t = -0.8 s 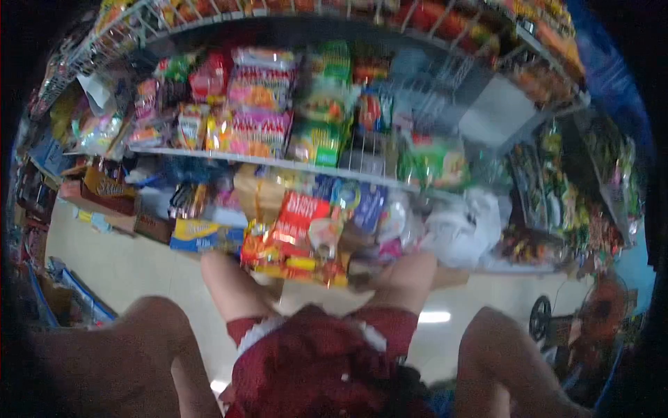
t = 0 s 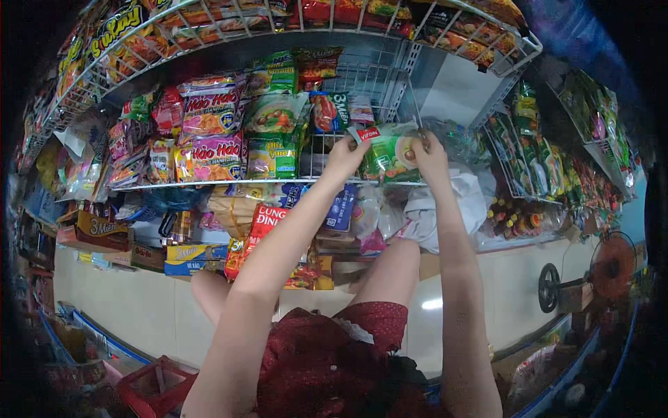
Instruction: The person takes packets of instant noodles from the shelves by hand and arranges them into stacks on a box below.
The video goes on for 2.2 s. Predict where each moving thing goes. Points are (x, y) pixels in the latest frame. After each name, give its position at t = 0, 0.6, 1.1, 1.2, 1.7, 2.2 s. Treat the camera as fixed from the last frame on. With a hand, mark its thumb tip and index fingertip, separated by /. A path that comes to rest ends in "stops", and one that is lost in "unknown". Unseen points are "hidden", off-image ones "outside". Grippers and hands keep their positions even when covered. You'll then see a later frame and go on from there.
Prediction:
green Vifon pho noodle packet: (390, 153) (278, 140) (279, 152) stops
green Vifon pho noodle packet: hidden (383, 155) (383, 155) (383, 155) (387, 154) (361, 101)
left hand: (368, 143)/(362, 141) (255, 143)/(239, 124) (256, 162)/(251, 146) (261, 163)/(258, 147) (368, 160)/(358, 148) (332, 130)/(325, 110)
right hand: (414, 140)/(420, 130) (302, 155)/(309, 128) (302, 169)/(302, 150) (333, 162)/(336, 142) (408, 167)/(418, 157) (377, 142)/(387, 120)

